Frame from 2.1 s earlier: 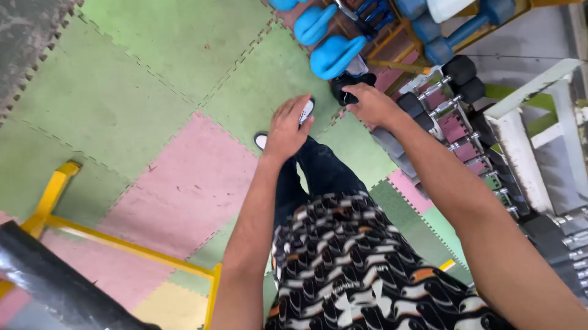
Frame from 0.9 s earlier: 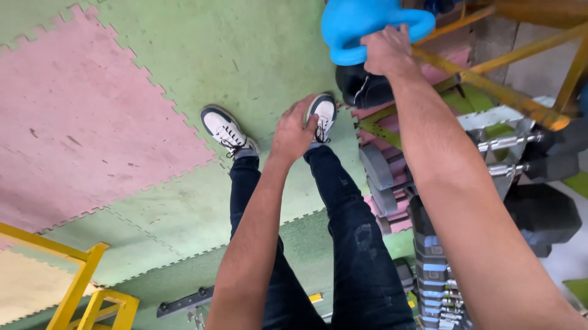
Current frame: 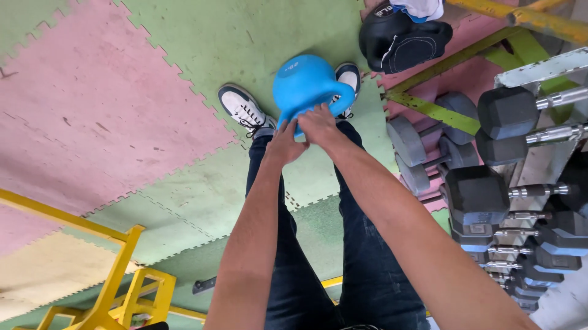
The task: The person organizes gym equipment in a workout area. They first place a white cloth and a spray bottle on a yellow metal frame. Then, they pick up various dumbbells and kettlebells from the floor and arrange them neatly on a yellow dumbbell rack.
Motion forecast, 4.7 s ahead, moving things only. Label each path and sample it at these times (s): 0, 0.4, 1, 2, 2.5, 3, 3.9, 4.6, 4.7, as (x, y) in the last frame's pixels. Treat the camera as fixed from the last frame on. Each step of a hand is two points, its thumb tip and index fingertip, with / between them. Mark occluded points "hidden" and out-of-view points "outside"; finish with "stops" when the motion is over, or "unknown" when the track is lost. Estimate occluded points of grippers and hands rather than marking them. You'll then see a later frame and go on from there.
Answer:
white and blue cloth: (418, 8) (418, 8) (418, 8) (484, 14) outside outside hidden hidden hidden
left hand: (309, 145)/(294, 116) (329, 119)/(312, 86) (388, 77)/(376, 37) (462, 22)/(465, 6) outside outside unknown
right hand: (314, 140)/(307, 125) (329, 90)/(323, 78) (389, 36)/(396, 25) (541, 25)/(552, 12) outside outside unknown

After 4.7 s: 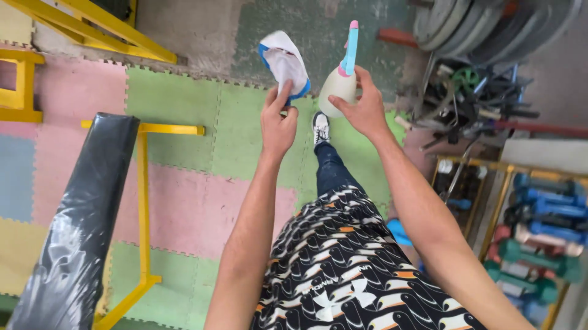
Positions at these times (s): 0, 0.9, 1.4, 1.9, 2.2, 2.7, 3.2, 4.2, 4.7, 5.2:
white and blue cloth: (284, 64) outside outside outside outside outside outside outside hidden hidden
white spray bottle with pink and blue nozzle: (340, 83) outside outside outside outside outside outside outside hidden hidden
left hand: (288, 108)/(289, 81) outside outside outside outside outside outside outside (293, 0)/outside (350, 211)/(374, 205)
right hand: (330, 98)/(350, 66) outside outside outside outside outside outside outside (315, 32)/(323, 24) (353, 251)/(361, 247)

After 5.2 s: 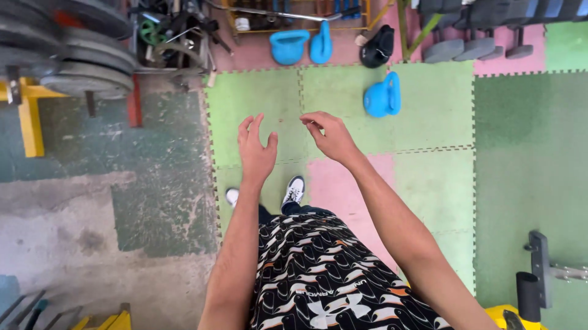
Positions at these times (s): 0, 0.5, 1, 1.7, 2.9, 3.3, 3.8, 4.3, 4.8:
small blue kettlebell: (321, 46) (321, 46) (321, 46) (321, 45) (365, 79) stops
medium blue kettlebell: (288, 47) (288, 47) (288, 47) (288, 47) (288, 47) (288, 47) (288, 47) (284, 48) (328, 87)
left hand: (274, 135)/(260, 115) (327, 61)/(316, 43) (325, 27)/(312, 17) (329, 69)/(323, 69) (360, 79)/(353, 79) (341, 69)/(335, 68) (309, 66)/(304, 67) (300, 72)/(295, 73) (339, 75)/(333, 72)
right hand: (308, 126)/(302, 118) (360, 55)/(355, 50) (354, 28)/(348, 27) (326, 38)/(326, 43) (375, 82)/(378, 81) (343, 50)/(341, 41) (295, 45)/(286, 29) (298, 56)/(296, 52) (340, 95)/(339, 94)

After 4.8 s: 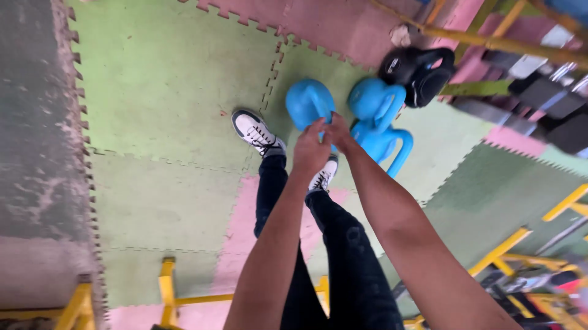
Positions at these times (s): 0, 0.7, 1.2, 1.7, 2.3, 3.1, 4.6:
medium blue kettlebell: (310, 104) (335, 141) stops
left hand: (329, 133)/(323, 118) (347, 182)/(343, 169) (364, 164)/(358, 151) (278, 116)/(269, 101) (232, 69)/(222, 52) unknown
right hand: (321, 126)/(321, 118) (336, 159)/(338, 152) (367, 152)/(361, 147) (316, 83)/(311, 77) (260, 37)/(249, 27) outside (215, 62)/(215, 55)

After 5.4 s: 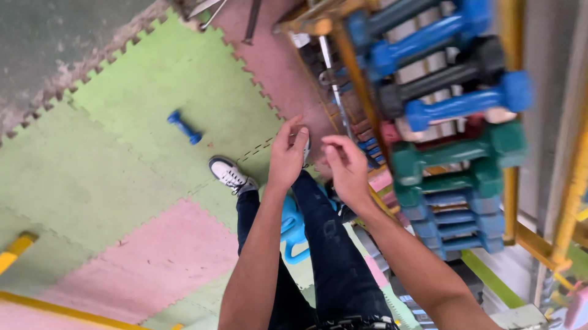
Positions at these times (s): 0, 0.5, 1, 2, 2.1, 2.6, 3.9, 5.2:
small blue dumbbell: (466, 104) (466, 104) (433, 143) (202, 131) (196, 128) (159, 128) stops
small blue dumbbell: (427, 39) (427, 39) (427, 39) hidden hidden hidden (435, 32) (204, 124)
left hand: (304, 131)/(302, 119) (411, 128)/(405, 101) (396, 144)/(392, 118) (198, 171)/(188, 160) (191, 169)/(183, 159) (198, 166)/(190, 156) (422, 58)/(419, 27) (199, 170)/(195, 161)
right hand: (328, 150)/(325, 143) (445, 121)/(450, 111) (415, 145)/(416, 146) (203, 131)/(209, 126) (196, 128)/(203, 123) (217, 138)/(218, 136) (409, 110)/(418, 95) (204, 124)/(209, 121)

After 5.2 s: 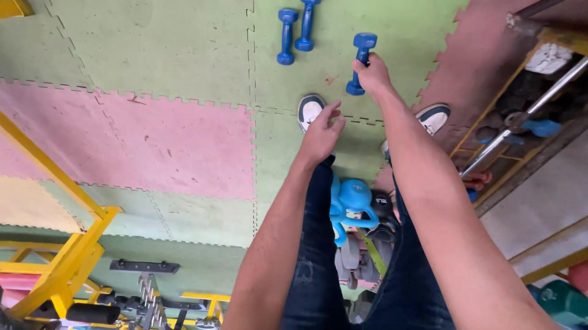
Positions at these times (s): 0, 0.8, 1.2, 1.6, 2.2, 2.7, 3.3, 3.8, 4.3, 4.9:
small blue dumbbell: (360, 63) (307, 24) stops
black dumbbell: outside outside outside outside outside outside (356, 103) (354, 50) outside outside
left hand: (343, 119)/(336, 101) (364, 108)/(363, 96) (474, 141)/(475, 122) outside outside outside (350, 133)/(341, 112) (322, 104)/(318, 90) (335, 86)/(332, 71) (452, 128)/(451, 109)
right hand: (355, 62)/(360, 62) (375, 91)/(376, 82) (522, 162)/(521, 149) outside outside outside (340, 108)/(339, 102) (347, 50)/(359, 45) (362, 2)/outside (469, 108)/(471, 96)

